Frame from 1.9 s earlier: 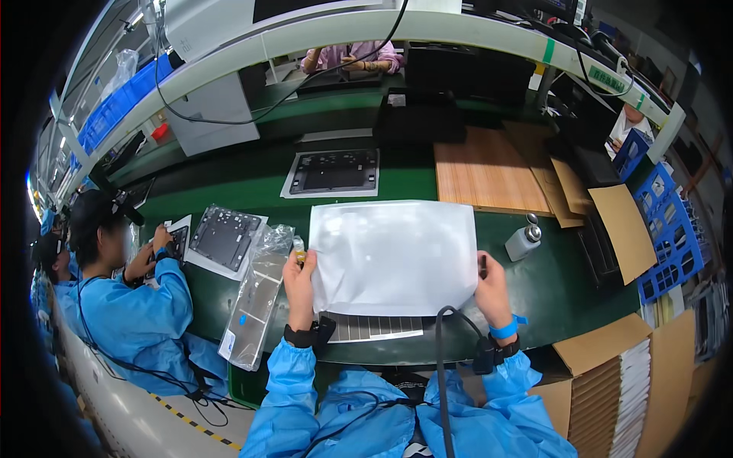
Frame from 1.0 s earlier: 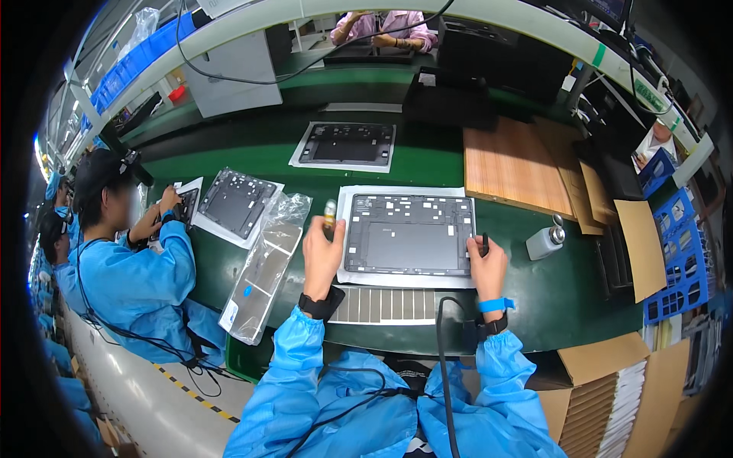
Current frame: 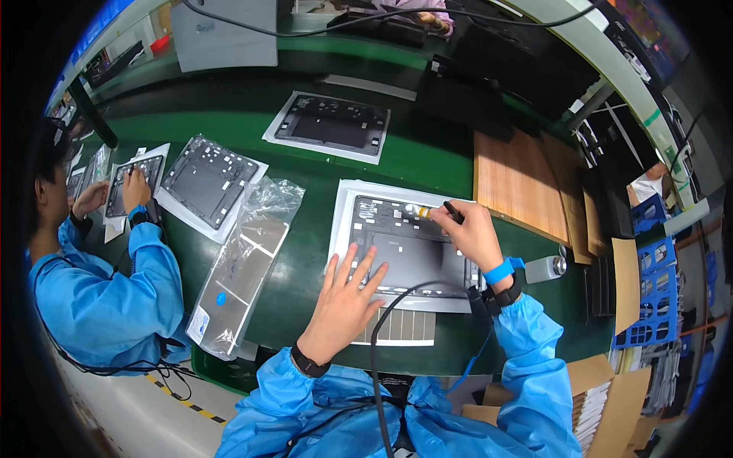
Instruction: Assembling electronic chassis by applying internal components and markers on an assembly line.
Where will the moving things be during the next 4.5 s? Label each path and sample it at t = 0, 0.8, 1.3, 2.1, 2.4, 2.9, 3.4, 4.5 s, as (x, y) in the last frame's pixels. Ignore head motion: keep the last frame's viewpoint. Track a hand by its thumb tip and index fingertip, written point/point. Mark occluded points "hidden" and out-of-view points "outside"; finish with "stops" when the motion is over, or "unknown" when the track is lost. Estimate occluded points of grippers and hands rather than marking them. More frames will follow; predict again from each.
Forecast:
small yellow and white marker: (420, 211) (408, 209) (401, 244) (336, 377) (352, 375) (356, 378) (356, 378) (344, 380)
black tweezers: (454, 212) (431, 206) (428, 258) (419, 343) (415, 342) (418, 344) (414, 343) (500, 329)
left hand: (381, 301)/(386, 267) (379, 305)/(387, 269) (393, 311)/(382, 259) (349, 363)/(358, 338) (356, 363)/(377, 342) (361, 365)/(382, 346) (361, 365)/(380, 346) (354, 360)/(372, 338)
right hand: (435, 214)/(441, 218) (419, 207)/(427, 215) (418, 259)/(413, 260) (403, 339)/(402, 337) (403, 335)/(401, 334) (403, 336)/(402, 336) (400, 335)/(399, 338) (484, 314)/(477, 318)

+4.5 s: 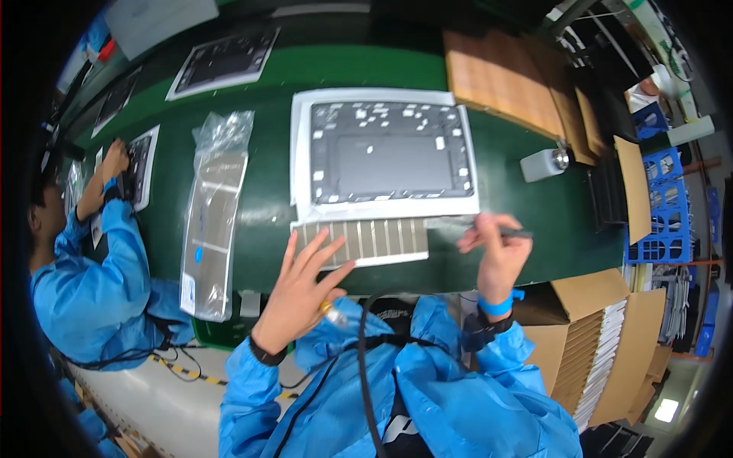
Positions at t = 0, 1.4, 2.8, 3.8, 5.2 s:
dark gray tablet chassis: (389, 151) (389, 151) (342, 54) (284, 46) (284, 46)
white protective sleeve: (386, 155) (386, 155) (341, 68) (271, 56) (271, 56)
white protective sleeve: hidden hidden (380, 144) (380, 142) (457, 170)
small yellow and white marker: (332, 313) (429, 144) (276, 25) (300, 138) (345, 183)
black tweezers: (504, 232) (482, 127) (466, 139) (478, 147) (545, 208)
left hand: (340, 288)/(356, 258) (429, 137)/(441, 122) (285, 29)/(283, 35) (296, 143)/(290, 137) (361, 187)/(372, 186)
right hand: (482, 215)/(475, 222) (470, 116)/(466, 124) (460, 136)/(467, 139) (468, 122)/(470, 120) (531, 202)/(525, 194)

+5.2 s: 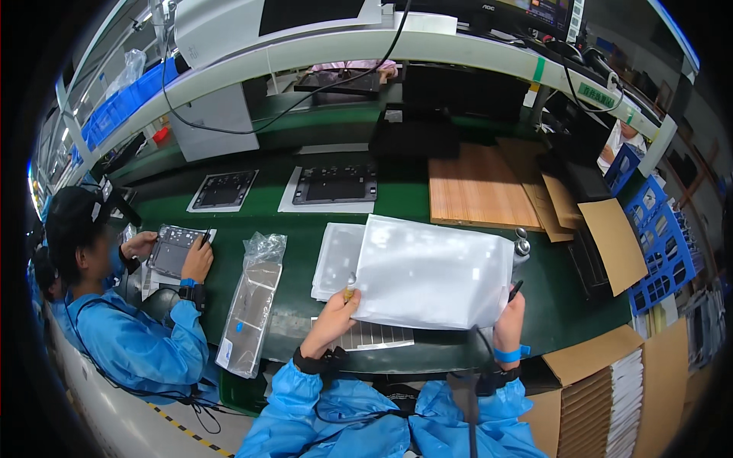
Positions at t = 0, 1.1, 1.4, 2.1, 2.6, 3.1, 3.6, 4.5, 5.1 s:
white protective sleeve: (432, 275) (383, 267) stops
small yellow and white marker: (348, 290) (324, 277) (308, 282) (381, 232) (382, 229) (308, 364) (346, 377) (348, 378) (408, 264)
black tweezers: (514, 291) (476, 262) (462, 254) (396, 228) (398, 226) (334, 373) (394, 349) (402, 347) (470, 236)
left hand: (358, 293)/(368, 292) (328, 280)/(333, 285) (308, 285)/(295, 264) (346, 293)/(351, 272) (346, 295)/(347, 271) (313, 365)/(341, 346) (345, 371)/(357, 352) (346, 371)/(357, 354) (411, 255)/(420, 245)
right hand: (499, 289)/(496, 284) (461, 256)/(456, 261) (467, 247)/(470, 240) (390, 231)/(397, 240) (391, 233)/(399, 237) (338, 377)/(334, 365) (382, 345)/(386, 348) (389, 341)/(392, 348) (459, 228)/(461, 237)

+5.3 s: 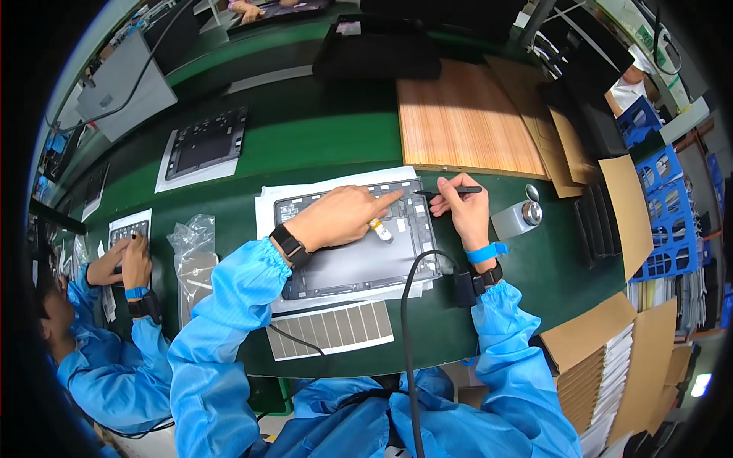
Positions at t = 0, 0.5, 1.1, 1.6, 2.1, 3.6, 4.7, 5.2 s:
dark gray tablet chassis: (357, 240) (357, 240) (357, 240) (357, 240) (343, 239) (267, 124) (198, 190) (198, 190)
white protective sleeve: (347, 243) (347, 243) (347, 243) (347, 243) (334, 241) (266, 129) (189, 204) (189, 204)
white protective sleeve: hidden hidden hidden hidden hidden (315, 224) (335, 238) (327, 282)
small yellow and white marker: (380, 229) (381, 228) (383, 224) (402, 232) (269, 243) hidden (218, 252) (238, 355)
black tweezers: (451, 191) (451, 186) (450, 184) (470, 181) (427, 218) hidden (474, 200) (444, 257)
left hand: (381, 217)/(396, 193) (381, 215)/(395, 193) (384, 213)/(401, 188) (386, 210)/(408, 186) (264, 249)/(253, 242) (220, 116)/(224, 119) (242, 247)/(251, 243) (214, 338)/(230, 308)
right hand: (441, 179)/(443, 190) (439, 175)/(443, 187) (437, 176)/(442, 188) (477, 162)/(465, 176) (404, 220)/(424, 213) (378, 233)/(406, 232) (450, 192)/(441, 181) (409, 274)/(397, 244)

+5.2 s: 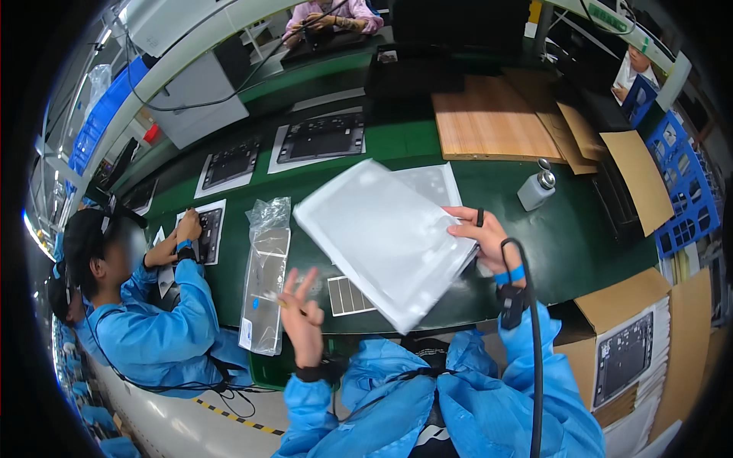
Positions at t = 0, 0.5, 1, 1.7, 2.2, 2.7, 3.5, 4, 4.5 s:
dark gray tablet chassis: hidden hidden (459, 226) (412, 222) (406, 225) stops
white protective sleeve: (386, 243) (379, 246) (363, 227) (402, 221) stops
small yellow and white marker: (300, 309) (293, 268) (268, 236) (326, 215) (389, 233) (394, 195) (351, 315) (351, 354) (364, 351)
black tweezers: (479, 219) (483, 233) (502, 234) (489, 211) (418, 255) (415, 186) (425, 255) (430, 307) (417, 303)
left hand: (282, 289)/(299, 270) (302, 252)/(315, 252) (278, 220)/(286, 228) (333, 213)/(348, 219) (409, 267)/(377, 225) (380, 260)/(382, 235) (379, 316)/(394, 288) (362, 337)/(361, 312) (370, 334)/(378, 310)
right hand: (452, 231)/(441, 212) (456, 232)/(454, 232) (477, 225)/(479, 229) (466, 206)/(466, 213) (389, 255)/(394, 242) (400, 193)/(411, 200) (380, 325)/(375, 315) (412, 301)/(408, 305) (404, 298)/(408, 303)

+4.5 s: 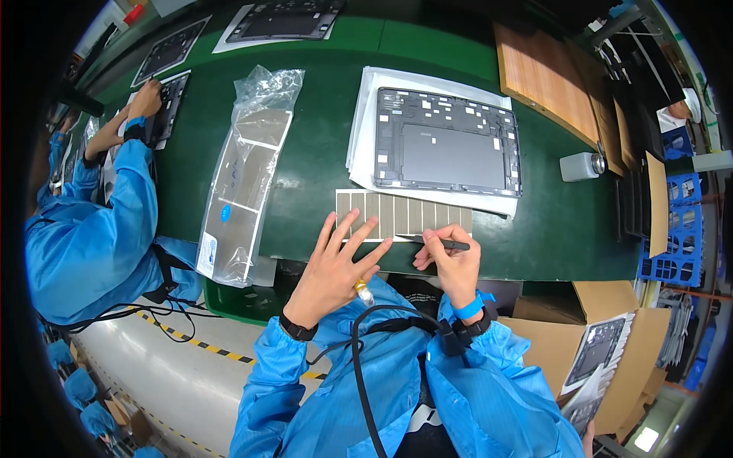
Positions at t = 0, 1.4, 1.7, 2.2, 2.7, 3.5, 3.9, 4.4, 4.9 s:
dark gray tablet chassis: (447, 142) (447, 142) (447, 142) (447, 142) (447, 142) (447, 142) (453, 139) (404, 54) (373, 28)
white protective sleeve: (435, 143) (435, 143) (435, 143) (435, 143) (435, 143) (435, 143) (442, 145) (404, 57) (366, 32)
small yellow and white marker: (364, 292) (352, 291) (472, 159) (468, 150) (469, 148) (415, 102) (363, 137) (327, 13) (320, 43)
black tweezers: (440, 242) (559, 211) (545, 133) (535, 134) (532, 131) (536, 143) (537, 149) (541, 121) (513, 147)
left hand: (372, 269)/(392, 241) (361, 263)/(382, 226) (474, 151)/(489, 132) (464, 147)/(494, 122) (474, 151)/(495, 117) (415, 94)/(420, 89) (359, 144)/(352, 130) (341, 21)/(343, 24) (328, 48)/(320, 56)
right hand: (426, 232)/(427, 239) (545, 191)/(541, 202) (540, 123)/(536, 130) (529, 124)/(527, 131) (527, 123)/(525, 131) (535, 134)/(535, 143) (521, 136)/(526, 143) (533, 107)/(522, 117) (515, 146)/(514, 136)

